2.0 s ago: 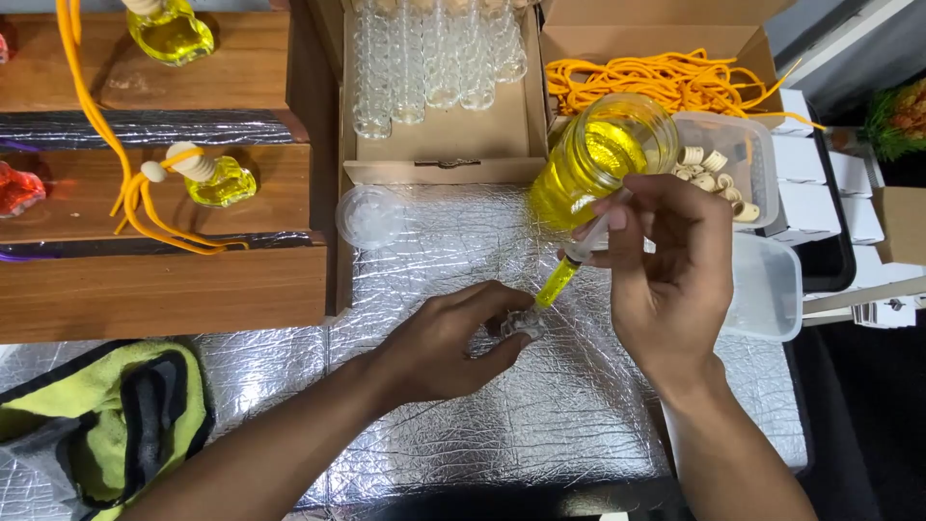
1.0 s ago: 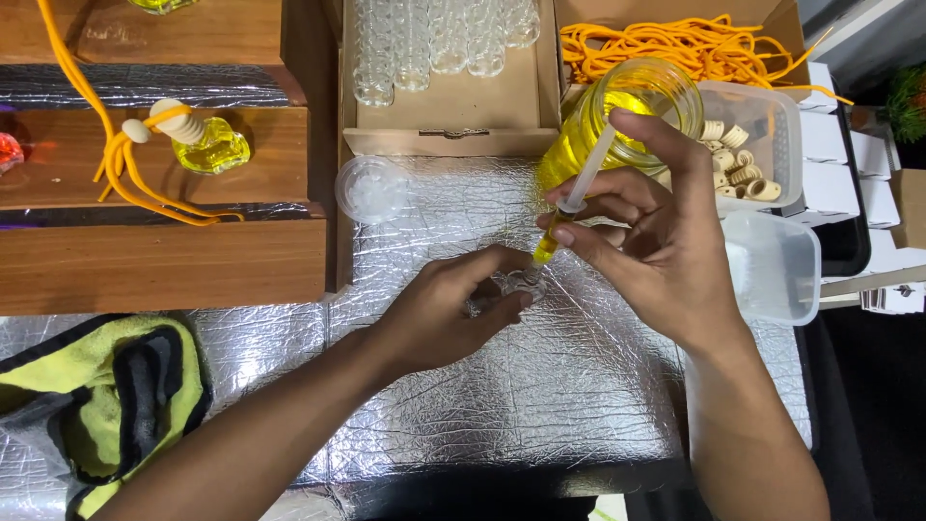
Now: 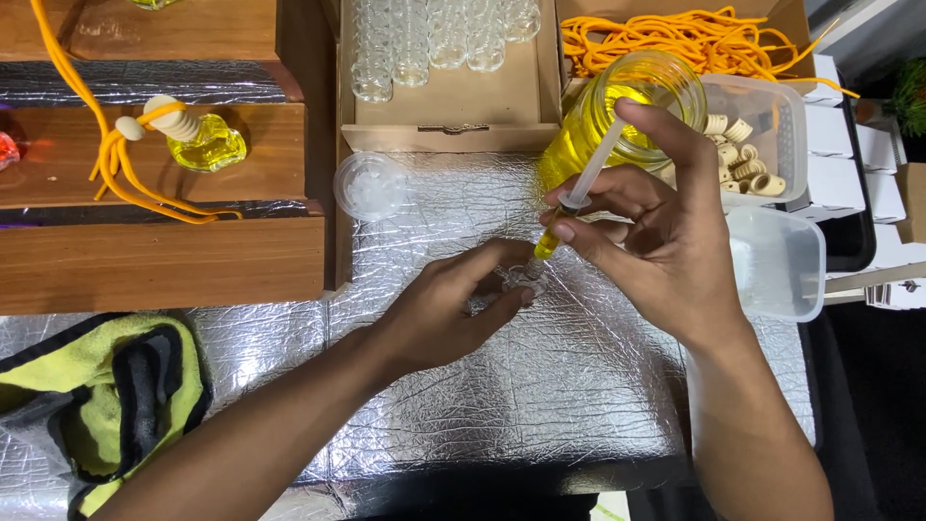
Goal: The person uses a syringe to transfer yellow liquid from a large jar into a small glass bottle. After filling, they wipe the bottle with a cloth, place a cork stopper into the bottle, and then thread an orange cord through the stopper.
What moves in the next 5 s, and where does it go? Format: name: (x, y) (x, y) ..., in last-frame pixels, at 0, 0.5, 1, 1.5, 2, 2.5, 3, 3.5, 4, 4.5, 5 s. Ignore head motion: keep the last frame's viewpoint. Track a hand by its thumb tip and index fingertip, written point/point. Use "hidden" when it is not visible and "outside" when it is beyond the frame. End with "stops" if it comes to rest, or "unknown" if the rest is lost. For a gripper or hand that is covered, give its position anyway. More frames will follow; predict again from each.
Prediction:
right hand: (556, 234)/(627, 120) (557, 236)/(625, 126) (554, 238)/(622, 125) (557, 238)/(619, 129) (556, 239)/(615, 132) (555, 238)/(616, 134) (557, 240)/(614, 134) (557, 236)/(620, 132) (558, 235)/(622, 130) stops

